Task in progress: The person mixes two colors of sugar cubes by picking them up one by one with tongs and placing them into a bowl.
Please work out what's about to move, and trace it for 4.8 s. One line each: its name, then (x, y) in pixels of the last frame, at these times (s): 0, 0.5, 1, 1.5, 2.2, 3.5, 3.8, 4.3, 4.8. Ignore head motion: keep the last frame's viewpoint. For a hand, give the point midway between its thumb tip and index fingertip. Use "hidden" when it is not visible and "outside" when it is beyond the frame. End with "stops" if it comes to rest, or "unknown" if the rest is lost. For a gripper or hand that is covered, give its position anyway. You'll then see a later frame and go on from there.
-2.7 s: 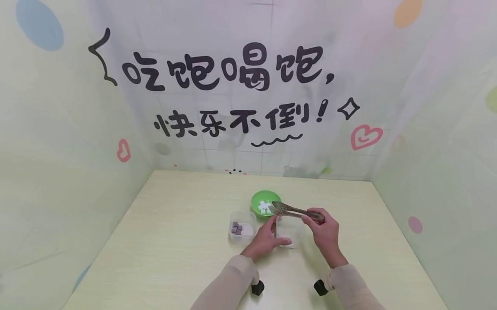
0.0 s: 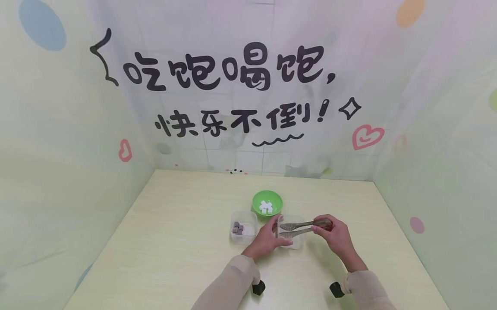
metal tongs: (305, 227) (305, 228) (304, 230) (306, 227) (309, 222) (308, 214) (308, 216) (306, 223) (305, 226)
white sugar cube: hidden hidden hidden (283, 231) (284, 222) (282, 212) hidden hidden hidden
right hand: (305, 224) (305, 224) (304, 228) (308, 224) (313, 220) (311, 212) (311, 214) (309, 219) (307, 223)

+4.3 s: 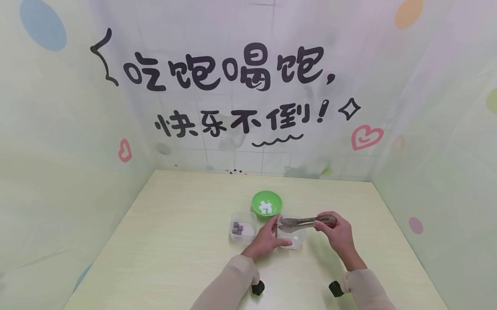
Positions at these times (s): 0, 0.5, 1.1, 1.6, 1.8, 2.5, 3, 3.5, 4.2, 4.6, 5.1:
metal tongs: (306, 223) (305, 226) (303, 229) (302, 231) (303, 230) (306, 222) (305, 214) (302, 207) (298, 202) stops
white sugar cube: hidden hidden hidden hidden (283, 235) (282, 222) (280, 214) (277, 205) (274, 197) hidden hidden
right hand: (309, 219) (307, 223) (302, 226) (302, 228) (303, 227) (308, 219) (309, 212) (304, 206) (299, 201) stops

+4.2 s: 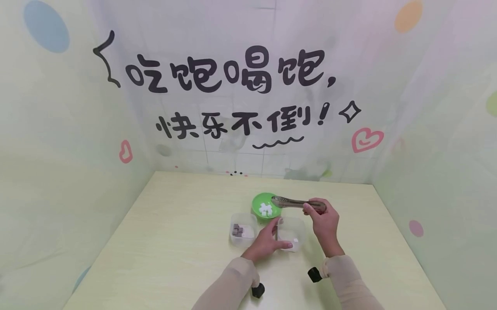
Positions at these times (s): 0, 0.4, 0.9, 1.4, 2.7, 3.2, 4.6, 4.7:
metal tongs: (298, 204) (298, 204) (298, 205) (303, 210) (309, 227) stops
right hand: (299, 203) (300, 203) (300, 203) (307, 209) (314, 218) stops

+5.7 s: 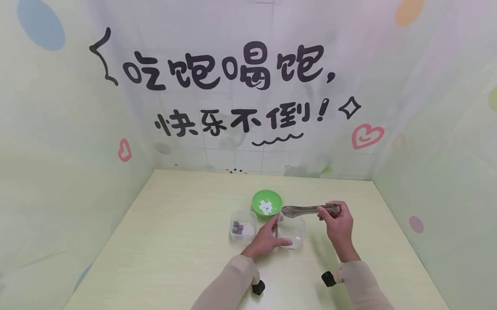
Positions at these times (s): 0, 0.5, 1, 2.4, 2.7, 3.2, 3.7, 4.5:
metal tongs: (309, 210) (305, 202) (301, 196) (305, 203) (307, 208) (310, 216) (309, 222) (305, 224)
white sugar cube: (283, 211) (280, 202) (276, 195) hidden hidden hidden hidden hidden
right hand: (316, 206) (310, 198) (306, 192) (312, 198) (313, 203) (315, 209) (311, 214) (304, 215)

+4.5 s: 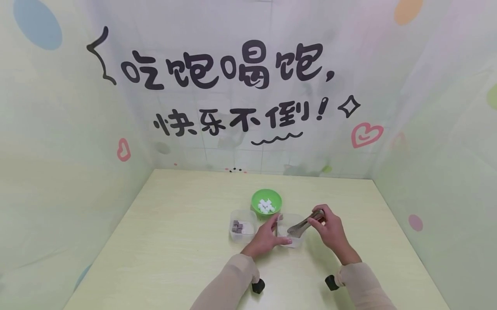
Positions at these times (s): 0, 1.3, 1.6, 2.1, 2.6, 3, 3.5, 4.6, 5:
metal tongs: (305, 224) (309, 216) (309, 213) (309, 206) (306, 205) (306, 207) (307, 213) (306, 224) (303, 225)
white sugar cube: hidden (287, 223) (285, 217) (284, 208) (286, 233) (286, 233) (286, 233) hidden hidden
right hand: (303, 215) (313, 209) (315, 206) (314, 201) (311, 200) (312, 203) (312, 208) (306, 217) (303, 220)

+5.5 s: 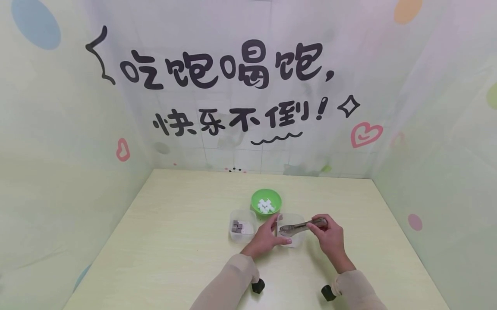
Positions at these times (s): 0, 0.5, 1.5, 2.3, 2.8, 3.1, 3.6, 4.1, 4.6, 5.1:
metal tongs: (303, 226) (306, 223) (304, 207) (297, 198) (295, 199) (294, 200) (296, 207) (295, 210) (295, 215) (290, 218)
white sugar cube: (282, 231) (282, 225) (279, 208) hidden hidden hidden hidden hidden hidden hidden
right hand: (303, 222) (308, 218) (307, 203) (298, 195) (296, 194) (296, 197) (298, 204) (298, 210) (297, 215) (293, 217)

